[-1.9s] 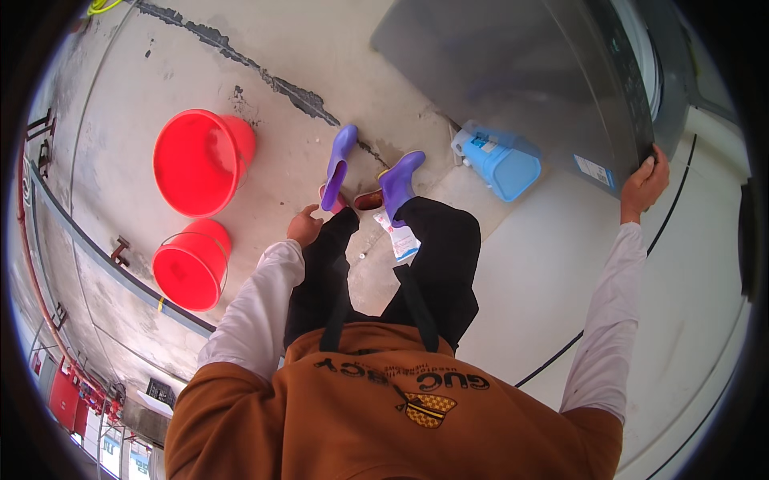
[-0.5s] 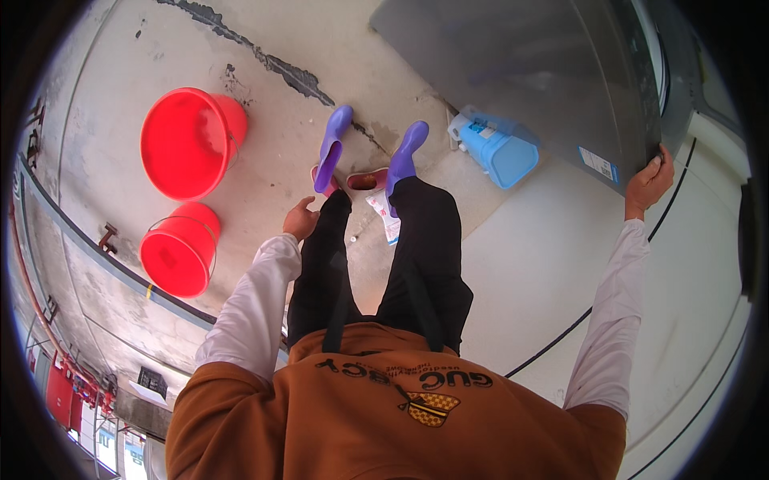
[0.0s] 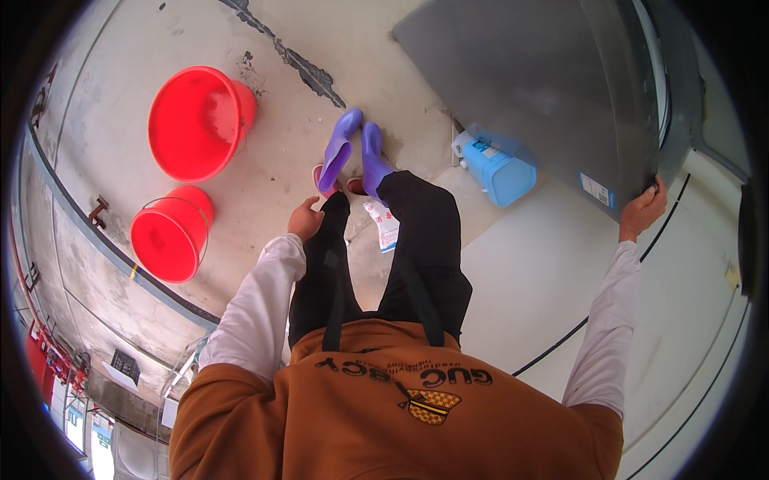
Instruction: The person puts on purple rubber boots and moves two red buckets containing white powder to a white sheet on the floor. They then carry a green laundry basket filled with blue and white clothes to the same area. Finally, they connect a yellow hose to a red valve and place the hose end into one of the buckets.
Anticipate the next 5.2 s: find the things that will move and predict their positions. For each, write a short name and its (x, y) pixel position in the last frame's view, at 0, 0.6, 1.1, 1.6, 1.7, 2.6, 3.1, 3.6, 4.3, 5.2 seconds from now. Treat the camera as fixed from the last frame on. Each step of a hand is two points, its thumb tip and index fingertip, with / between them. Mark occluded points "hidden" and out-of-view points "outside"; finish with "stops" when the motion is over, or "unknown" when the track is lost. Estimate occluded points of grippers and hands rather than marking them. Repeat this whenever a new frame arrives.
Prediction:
left hand: (321, 213)/(317, 197) (319, 210)/(315, 194) (350, 215)/(347, 207) (359, 220)/(353, 214) (361, 216)/(353, 212) (345, 205)/(345, 201) (358, 221)/(353, 226) (363, 200)/(360, 207) (364, 208)/(361, 211) (349, 193)/(349, 185)
right hand: (653, 189)/(657, 177) (653, 188)/(657, 176) (659, 196)/(661, 184) (410, 214)/(413, 207) (393, 217)/(396, 213) (387, 200)/(389, 203) (400, 215)/(398, 218) (403, 195)/(398, 198) (401, 210)/(397, 212) (509, 150)/(523, 129)

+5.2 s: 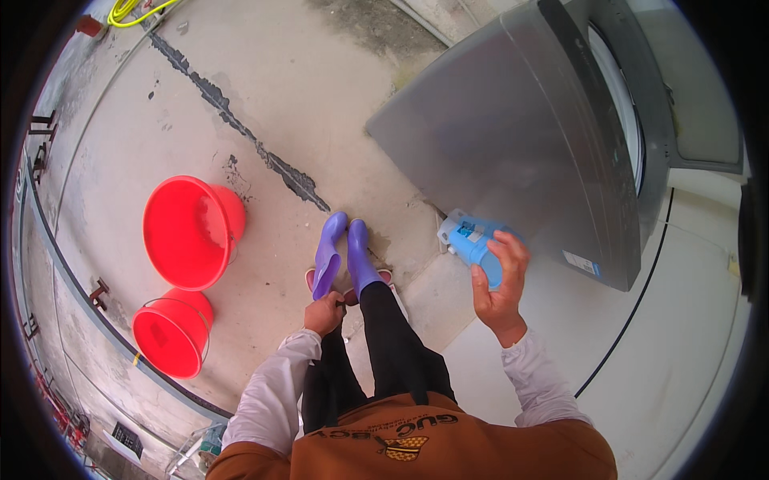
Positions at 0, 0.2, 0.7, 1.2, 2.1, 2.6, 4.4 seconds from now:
left hand: (339, 307)/(338, 299) (291, 318)/(291, 310) (411, 98)/(386, 65) (535, 14)/outside (530, 11)/outside (529, 14)/outside (550, 2)/outside
right hand: (481, 267)/(492, 245) (617, 261)/(641, 244) (642, 238)/(652, 225) (641, 244)/(652, 231) (636, 242)/(648, 230) stops

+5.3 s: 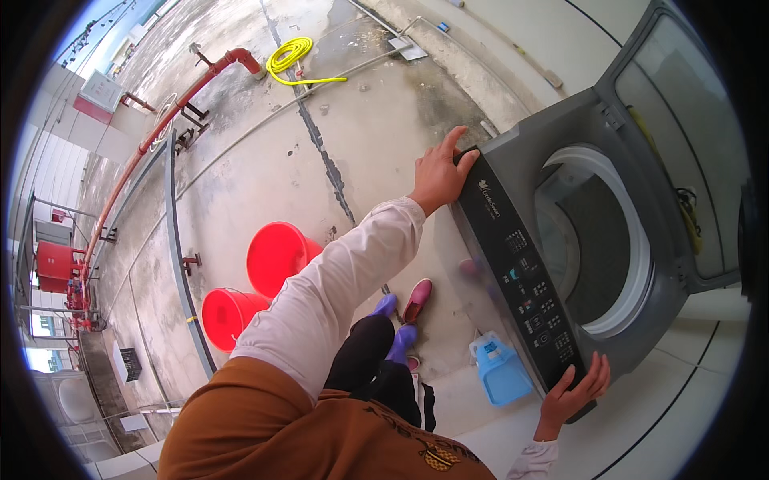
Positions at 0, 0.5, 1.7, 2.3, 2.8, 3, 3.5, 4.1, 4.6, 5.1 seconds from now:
left hand: (475, 156)/(462, 132) (477, 157)/(460, 131) (479, 157)/(464, 131) (351, 289)/(345, 283) (343, 367)/(344, 367) (335, 377)/(336, 378) (341, 379)/(341, 379) (338, 337)/(339, 328) (363, 337)/(365, 330) (363, 340)/(365, 336)
right hand: (578, 367)/(598, 355) (579, 368)/(598, 354) (584, 371)/(601, 358) (408, 347)/(410, 343) (373, 359)/(380, 356) (373, 361)/(379, 362) (380, 358)/(381, 362) (376, 355)/(379, 355) (371, 344)/(376, 339) (401, 333)/(403, 331)

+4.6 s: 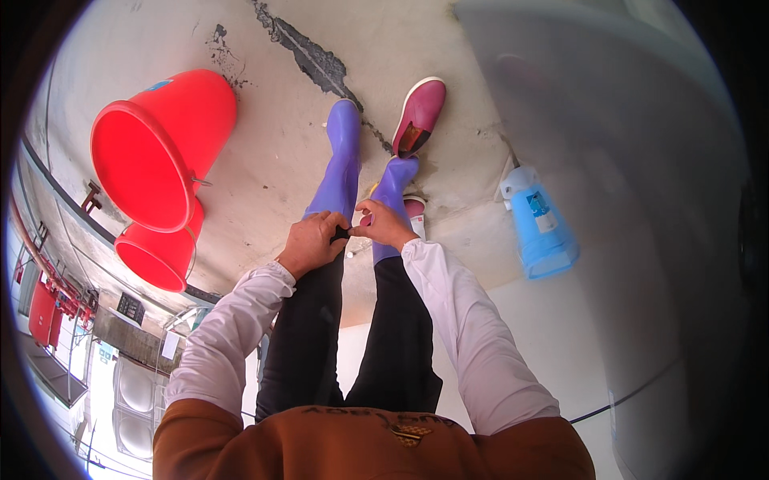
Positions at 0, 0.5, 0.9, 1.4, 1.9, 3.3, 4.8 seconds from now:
pink slip-on shoe: (418, 118) (420, 116) (422, 153) (386, 197) (378, 198) (394, 246) (378, 311)
pink slip-on shoe: (411, 208) (411, 208) (411, 208) (411, 208) (405, 223) (421, 271) (365, 317)
left hand: (342, 240)/(341, 226) (346, 258)/(347, 248) (370, 311)/(375, 299) (318, 296)/(321, 285) (319, 301)/(325, 291) (291, 270)/(292, 261) (304, 290)/(308, 284)
right hand: (355, 228)/(360, 211) (394, 168)/(395, 159) (406, 195)/(406, 193) (339, 223)/(344, 215) (337, 227)/(346, 217) (396, 253)/(386, 248) (369, 319)/(369, 315)

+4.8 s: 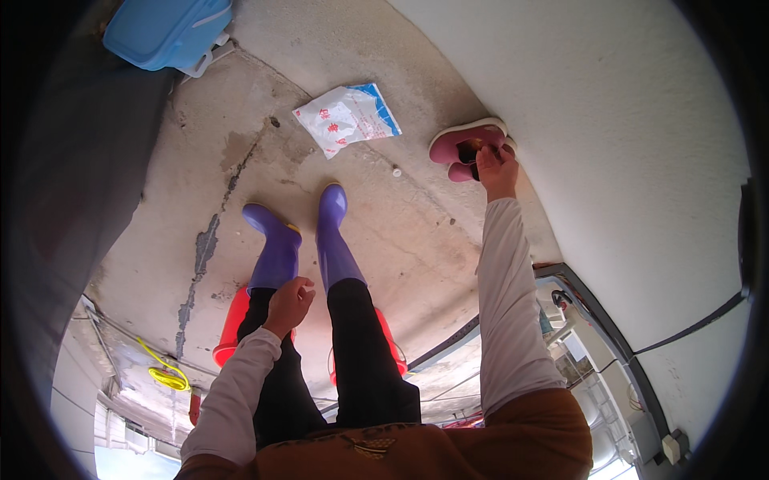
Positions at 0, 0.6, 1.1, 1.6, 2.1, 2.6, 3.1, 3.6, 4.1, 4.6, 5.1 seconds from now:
large red bucket: (233, 330) (233, 330) (233, 330) (233, 330) (233, 330) (254, 328) (246, 364) (223, 387) (313, 425) (360, 449) (399, 436)
small red bucket: (389, 348) (389, 348) (389, 348) (389, 348) (389, 348) (389, 348) (381, 348) (449, 351) (478, 377) (481, 393) (494, 392)
left hand: (312, 295)/(310, 286) (283, 299)/(278, 288) (242, 347)/(239, 339) (311, 369)/(311, 365) (341, 366)/(347, 357) (362, 345)/(356, 323) (389, 346)/(383, 343) (464, 352)/(463, 341) (488, 378)/(485, 375) (494, 395)/(491, 391) (504, 395)/(503, 391)
right hand: (502, 150)/(498, 147) (413, 246)/(418, 226) (369, 253)/(361, 232) (246, 257)/(243, 239) (209, 325)/(205, 311) (223, 321)/(224, 312) (220, 362)/(218, 355) (205, 383)/(205, 374) (297, 432)/(296, 427) (351, 459)/(349, 453) (394, 441)/(392, 437)

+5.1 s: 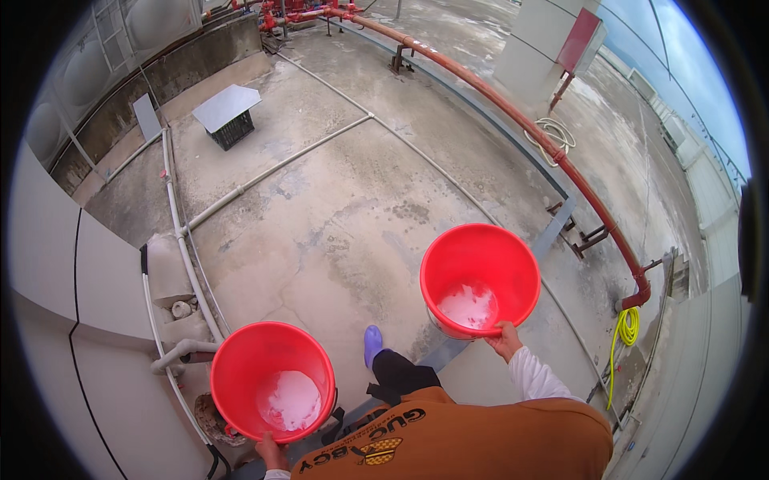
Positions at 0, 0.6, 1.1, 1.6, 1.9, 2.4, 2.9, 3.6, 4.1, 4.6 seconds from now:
large red bucket: (479, 281) (406, 192) (388, 180) (347, 118) (327, 88) (319, 81) (302, 69) (282, 58) (279, 74) (271, 76)
small red bucket: (274, 383) (215, 273) (207, 214) (199, 178) (201, 170) (192, 145) (192, 146) (183, 126) (183, 133) (187, 123)
left hand: (268, 430)/(270, 429) (208, 323)/(210, 320) (191, 246)/(194, 249) (186, 205)/(189, 207) (190, 193)/(192, 195) (182, 168)/(184, 170) (183, 165)/(186, 168) (180, 147)/(181, 148) (180, 149)/(181, 149) (206, 131)/(208, 137)
right hand: (495, 326)/(491, 322) (434, 234)/(431, 237) (406, 225)/(406, 230) (361, 150)/(362, 156) (341, 118)/(342, 123) (328, 107)/(330, 111) (313, 88)/(314, 93) (299, 68)/(299, 70) (296, 82)/(296, 84) (274, 97)/(277, 103)

